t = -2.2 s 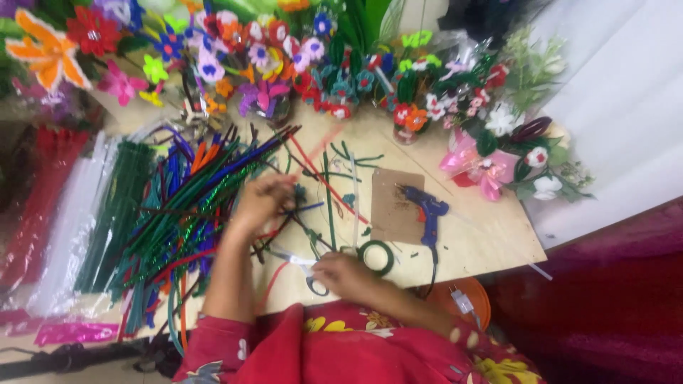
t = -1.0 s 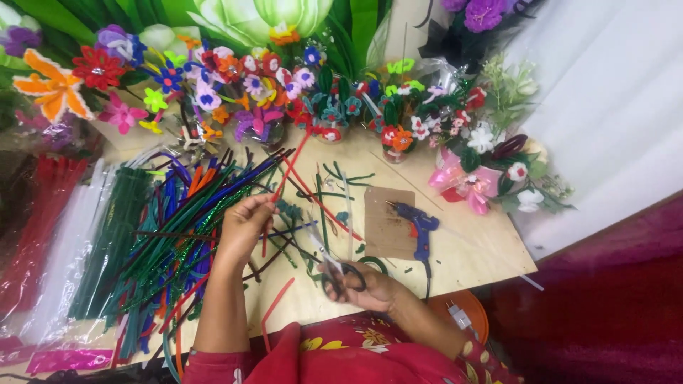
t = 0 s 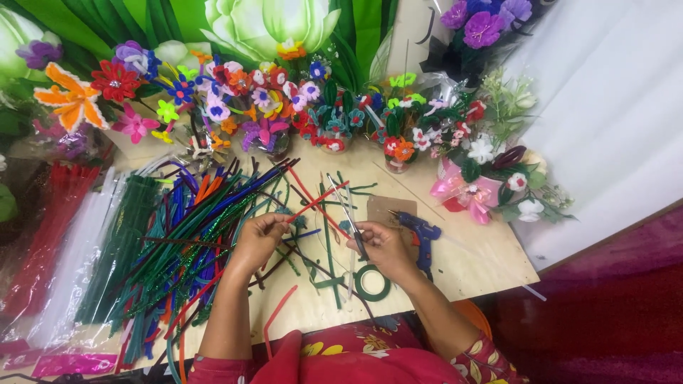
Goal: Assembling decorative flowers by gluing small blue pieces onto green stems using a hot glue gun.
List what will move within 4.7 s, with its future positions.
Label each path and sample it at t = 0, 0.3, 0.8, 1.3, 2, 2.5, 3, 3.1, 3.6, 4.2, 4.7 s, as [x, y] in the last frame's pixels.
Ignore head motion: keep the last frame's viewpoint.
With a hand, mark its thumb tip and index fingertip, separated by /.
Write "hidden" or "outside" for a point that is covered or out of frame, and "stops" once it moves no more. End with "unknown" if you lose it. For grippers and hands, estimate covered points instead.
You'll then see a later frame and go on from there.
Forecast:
black-handled scissors: [354, 229] [348, 235] [355, 239] [355, 241] [451, 239] [454, 229] stops
red pipe cleaner: [299, 212] [307, 211] [316, 220] [309, 231] [235, 248] [224, 262] stops
small red pipe cleaner snippet: hidden hidden hidden hidden hidden hidden hidden hidden [331, 254] [338, 234] [337, 238]
left hand: [285, 226]/[293, 220] [310, 221]/[312, 206] [331, 218]/[340, 213] [334, 219]/[342, 215] [253, 218]/[250, 202] [298, 223]/[300, 212] [296, 222]/[300, 215] [301, 223]/[305, 216] [331, 254]/[333, 257] [336, 237]/[341, 238] [333, 242]/[336, 238]
right hand: [348, 244]/[353, 226] [345, 252]/[350, 232] [350, 256]/[355, 241] [351, 257]/[355, 245] [450, 257]/[455, 243] [418, 220]/[418, 218] [337, 212]/[344, 210] [337, 210]/[342, 211] [338, 256]/[343, 259] [340, 235]/[339, 237] [341, 238]/[336, 237]

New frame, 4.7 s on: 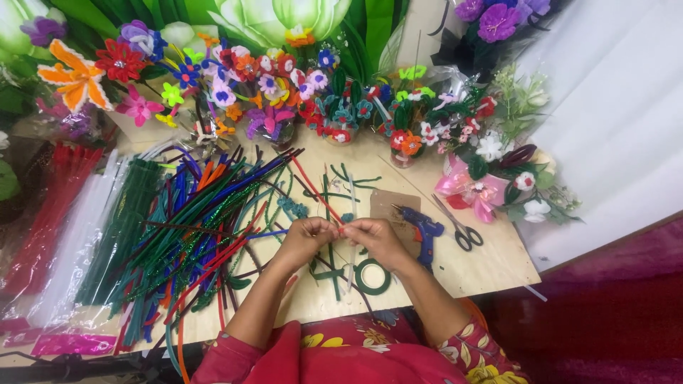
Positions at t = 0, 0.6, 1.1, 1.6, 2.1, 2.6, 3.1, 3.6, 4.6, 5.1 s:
small red pipe cleaner snippet: [341, 229] [342, 230] [345, 232] [342, 227] [340, 238] [345, 251] [358, 235] hidden hidden [378, 239]
small teal pipe cleaner flower: [348, 218] [348, 218] [348, 218] [348, 218] [348, 218] [348, 218] [348, 218] [348, 217] [358, 233] [352, 228]
left hand: [337, 234]/[340, 230] [339, 235]/[342, 234] [339, 234]/[342, 233] [337, 235]/[342, 229] [339, 245]/[342, 245] [344, 253]/[347, 252] [351, 237]/[355, 237] [349, 222]/[350, 214] [357, 237]/[362, 227] [352, 232]/[355, 225]
right hand: [346, 229]/[341, 228] [343, 234]/[342, 228] [346, 237]/[344, 235] [344, 229]/[341, 228] [345, 245]/[348, 244] [346, 251]/[347, 255] [362, 242]/[361, 242] [382, 240]/[378, 241] [367, 240]/[366, 226] [421, 242]/[439, 242]

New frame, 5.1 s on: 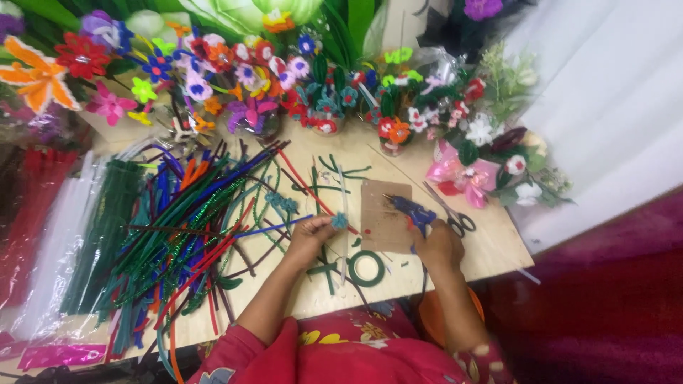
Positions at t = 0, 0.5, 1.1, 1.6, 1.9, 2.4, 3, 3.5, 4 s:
small teal pipe cleaner flower: [339, 222] [353, 229] [355, 235] [351, 234] [351, 238] [348, 238] [346, 236] [345, 245] [350, 234]
left hand: [340, 226]/[343, 218] [353, 236]/[356, 217] [354, 242]/[355, 227] [345, 229]/[350, 217] [346, 234]/[352, 223] [348, 235]/[349, 226] [348, 228]/[350, 220] [343, 238]/[355, 228] [355, 242]/[358, 235]
right hand: [412, 231]/[430, 230] [351, 237]/[351, 221] [351, 241]/[353, 230] [352, 241]/[355, 228] [355, 246]/[353, 232] [355, 244]/[354, 232] [351, 241]/[347, 237] [352, 247]/[352, 243] [358, 241]/[357, 236]

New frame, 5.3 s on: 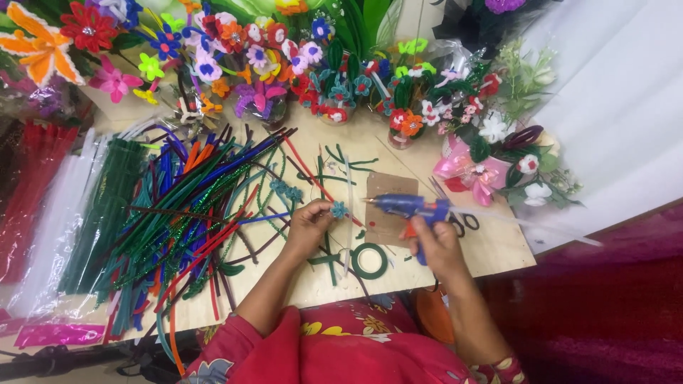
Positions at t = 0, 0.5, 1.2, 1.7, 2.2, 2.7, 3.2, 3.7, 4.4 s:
blue hot glue gun: [412, 208] [393, 219] [391, 220] [392, 221] [393, 222] [394, 220] stops
right hand: [416, 213]/[409, 239] [388, 232]/[396, 249] [386, 232]/[391, 246] [387, 233]/[396, 246] [386, 238]/[396, 252] [390, 234]/[395, 248] [389, 234]/[391, 246] [399, 221]/[396, 249] [400, 222]/[400, 251]

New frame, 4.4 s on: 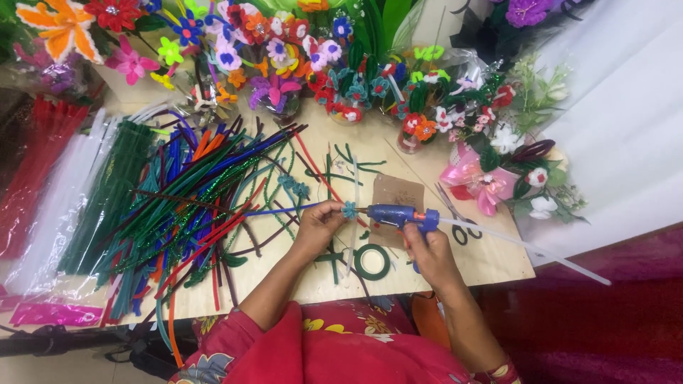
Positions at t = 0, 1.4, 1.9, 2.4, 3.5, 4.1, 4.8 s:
small teal pipe cleaner flower: [349, 210] [352, 207] [353, 203] [351, 202] [351, 203] [347, 205] [404, 248]
blue hot glue gun: [404, 218] [424, 200] [436, 194] [413, 209] [409, 208] [409, 210] [401, 198]
left hand: [350, 213]/[350, 204] [352, 209]/[353, 200] [352, 205]/[354, 197] [349, 206]/[351, 198] [349, 207]/[351, 201] [347, 210]/[349, 203] [403, 256]/[404, 245]
right hand: [410, 225]/[407, 253] [428, 239]/[425, 212] [432, 209]/[433, 213] [428, 203]/[404, 238] [441, 201]/[398, 220] [457, 215]/[430, 187] [435, 195]/[399, 193]

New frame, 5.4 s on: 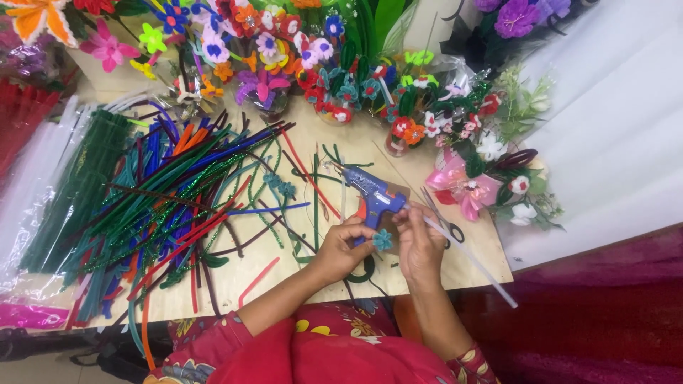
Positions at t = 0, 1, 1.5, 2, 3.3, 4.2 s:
small teal pipe cleaner flower: [382, 240] [380, 246] [370, 234] [330, 193] [332, 196] [319, 193]
blue hot glue gun: [375, 196] [373, 195] [389, 195] [388, 215] [386, 212] [432, 193]
left hand: [383, 245]/[383, 240] [377, 246]/[379, 244] [372, 240]/[372, 232] [330, 197]/[331, 191] [333, 200]/[332, 193] [321, 199]/[323, 190]
right hand: [416, 210]/[412, 204] [413, 206]/[407, 207] [378, 203]/[376, 214] [399, 213]/[372, 231] [394, 213]/[376, 232] [447, 193]/[417, 204]

